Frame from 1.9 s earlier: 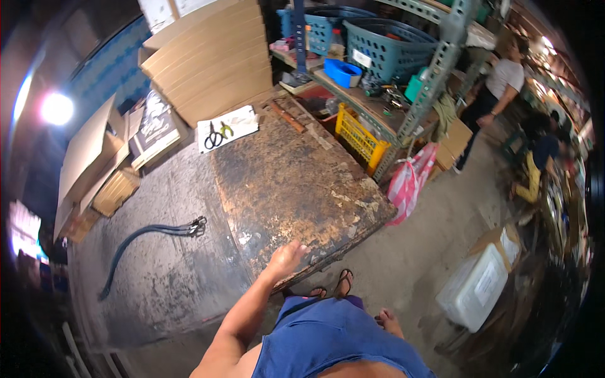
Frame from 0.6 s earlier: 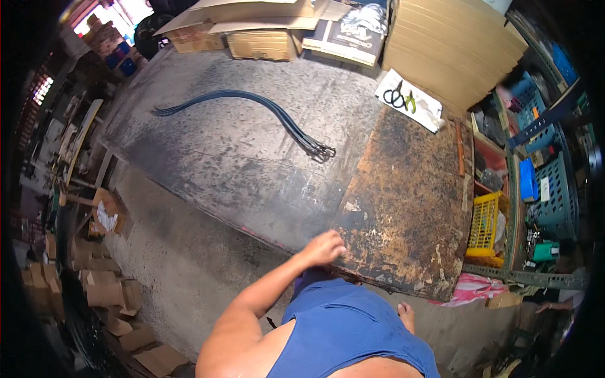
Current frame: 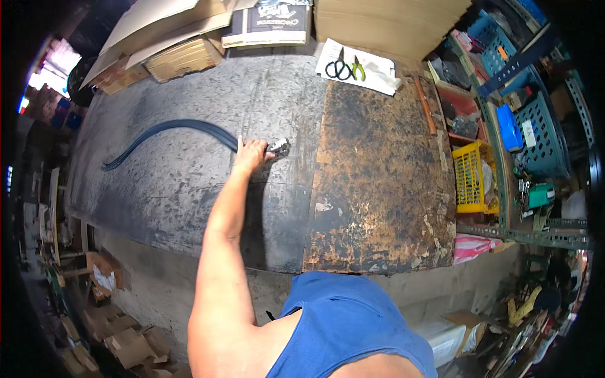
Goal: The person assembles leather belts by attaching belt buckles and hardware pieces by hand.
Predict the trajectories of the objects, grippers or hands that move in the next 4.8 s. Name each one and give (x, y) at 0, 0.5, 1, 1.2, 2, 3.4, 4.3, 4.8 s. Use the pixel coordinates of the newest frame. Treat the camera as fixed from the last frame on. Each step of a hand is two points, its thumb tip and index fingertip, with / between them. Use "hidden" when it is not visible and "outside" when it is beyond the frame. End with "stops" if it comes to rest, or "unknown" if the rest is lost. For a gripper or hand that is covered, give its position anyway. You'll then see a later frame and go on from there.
blue leather belt with metal buckle: (184, 126) (231, 168) (254, 169) (258, 201) (306, 239) (273, 220) (290, 217) (287, 223)
stacked blue leather belts with buckles: (185, 121) (226, 167) (243, 167) (235, 163) stops
left hand: (272, 158)/(263, 148) (319, 180)/(315, 167) (333, 198)/(329, 180) (339, 232)/(336, 217) (389, 244)/(389, 236) (354, 189)/(352, 181) (348, 194)/(344, 190) (342, 188)/(340, 187)
right hand: (398, 299)/(396, 296) (389, 315)/(389, 314) (369, 323)/(368, 320) (375, 304)/(376, 303) (372, 304)/(364, 303) (478, 218)/(479, 212) (515, 154)/(519, 156) (533, 153)/(535, 158)

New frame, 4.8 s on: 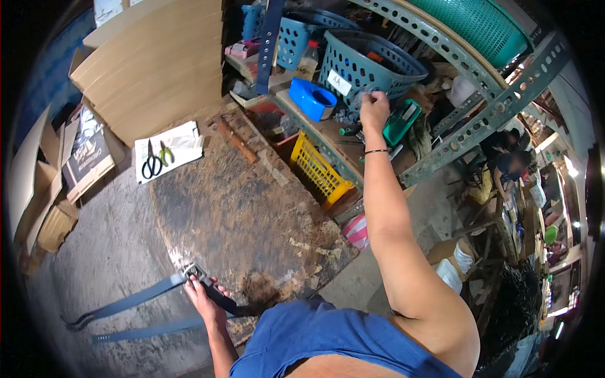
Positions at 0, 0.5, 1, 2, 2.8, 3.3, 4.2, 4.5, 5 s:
blue leather belt with metal buckle: (178, 326) (161, 358) (145, 349) (124, 336) stops
small grey-blue cloth wad: (371, 98) (377, 95) (261, 261) (189, 313) (192, 313) (196, 311) (190, 311) (201, 325) (189, 323)
right hand: (363, 93)/(369, 95) (378, 89)/(374, 85) (267, 263)/(263, 256) (195, 313)/(191, 309) (196, 312)/(192, 310) (201, 314)/(197, 308) (196, 312)/(194, 311) (206, 329)/(201, 327) (198, 327)/(192, 324)

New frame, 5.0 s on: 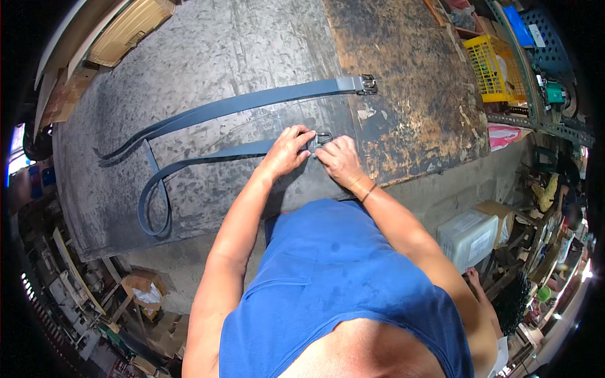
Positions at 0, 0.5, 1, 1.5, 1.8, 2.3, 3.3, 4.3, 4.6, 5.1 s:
blue leather belt with metal buckle: (199, 160) (199, 160) (195, 165) (194, 164) (196, 165) (197, 177) (201, 164) (198, 177) stops
small grey-blue cloth wad: (316, 150) (331, 148) (357, 136) (350, 121) (348, 126) (327, 143) (359, 124) (333, 140) (331, 130) (323, 148)
left hand: (307, 153)/(313, 133) (308, 154)/(314, 132) (309, 142)/(304, 140) (310, 138)/(302, 138) (312, 147)/(305, 145) (315, 160)/(308, 142) (308, 155)/(308, 144) (317, 157)/(315, 138) stops
right hand: (326, 157)/(321, 152) (338, 156)/(335, 151) (360, 143)/(358, 135) (353, 127)/(349, 121) (352, 131)/(349, 126) (333, 144)/(329, 140) (364, 135)/(360, 125) (342, 149)/(335, 141) (340, 141)/(335, 135) (336, 152)/(330, 147)

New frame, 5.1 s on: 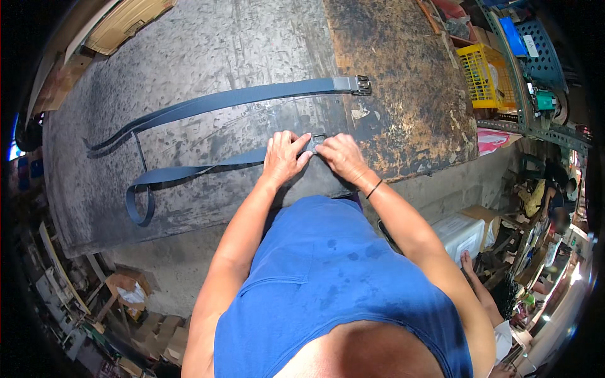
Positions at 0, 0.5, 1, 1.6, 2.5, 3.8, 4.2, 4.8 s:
small grey-blue cloth wad: (316, 146) (326, 147) (345, 137) (327, 130) (335, 126) (350, 150) (349, 123) (319, 115)
left hand: (309, 155)/(309, 135) (309, 156)/(310, 136) (309, 155)/(310, 136) (310, 155)/(309, 135) (309, 156)/(310, 136) (308, 155)/(309, 137) (300, 134)/(295, 129) (299, 138)/(297, 131)
right hand: (328, 152)/(323, 146) (334, 157)/(327, 153) (352, 145)/(344, 140) (335, 140)/(332, 138) (339, 134)/(337, 133) (355, 155)/(353, 149) (352, 130)/(351, 123) (324, 118)/(320, 114)

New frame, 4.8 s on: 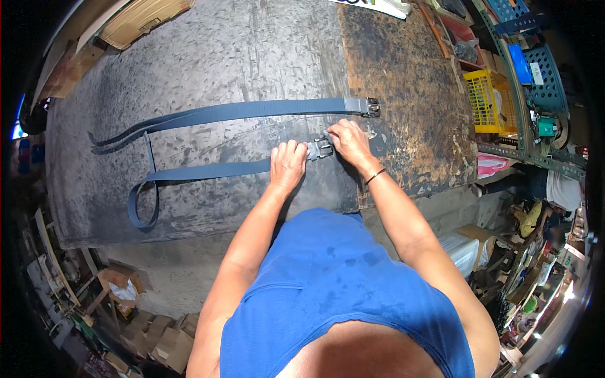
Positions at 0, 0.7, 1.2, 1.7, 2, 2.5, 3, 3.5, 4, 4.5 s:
blue leather belt with metal buckle: (194, 172) (197, 177) (164, 178) (155, 181) (178, 186) (198, 179) (201, 179) (201, 178) (194, 176) (197, 175)
small grey-blue cloth wad: (328, 133) (357, 133) (395, 145) (428, 158) (330, 175) (394, 164) (339, 147) (352, 137) (327, 126) (309, 144)
left hand: (307, 154)/(306, 147) (313, 163)/(304, 153) (212, 162)/(203, 155) (192, 175)/(183, 166) (232, 163)/(224, 152) (313, 180)/(310, 173) (314, 181)/(312, 172) (308, 169)/(308, 157) (291, 150)/(290, 140) (299, 166)/(300, 154)
right hand: (332, 137)/(329, 132) (361, 141)/(359, 133) (281, 207)/(279, 210) (422, 157)/(420, 155) (341, 179)/(340, 177) (394, 171)/(396, 164) (342, 155)/(335, 149) (356, 144)/(355, 137) (335, 135)/(333, 125) (317, 150)/(311, 141)

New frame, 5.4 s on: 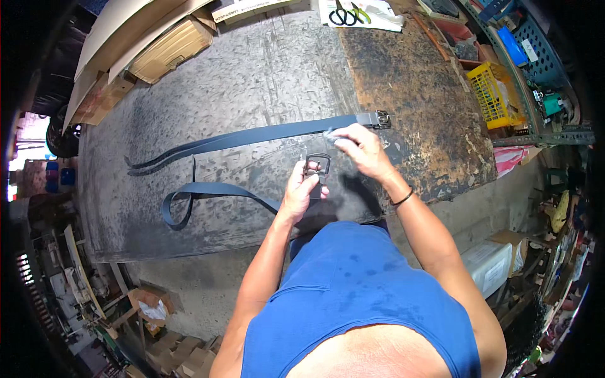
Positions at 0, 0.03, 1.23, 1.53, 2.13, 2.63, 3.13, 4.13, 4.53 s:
blue leather belt with metal buckle: (227, 190) (228, 190) (225, 188) (227, 183) (229, 191) (260, 186) (289, 197) (237, 177) (237, 177)
small grey-blue cloth wad: (330, 136) (323, 142) (289, 153) (336, 121) (348, 128) (374, 123) (494, 134) (416, 159) (410, 179)
left hand: (316, 176)/(316, 166) (317, 176)/(317, 166) (287, 170)/(298, 166) (312, 169)/(308, 157) (319, 178)/(317, 158) (333, 197)/(330, 173) (212, 225)/(206, 211) (299, 138)/(294, 122) (365, 132)/(361, 114)
right hand: (344, 138)/(340, 130) (337, 145)/(332, 137) (306, 157)/(299, 149) (342, 130)/(338, 120) (354, 136)/(350, 129) (380, 129)/(375, 119) (494, 135)/(494, 132) (414, 160)/(415, 155) (411, 182)/(412, 176)

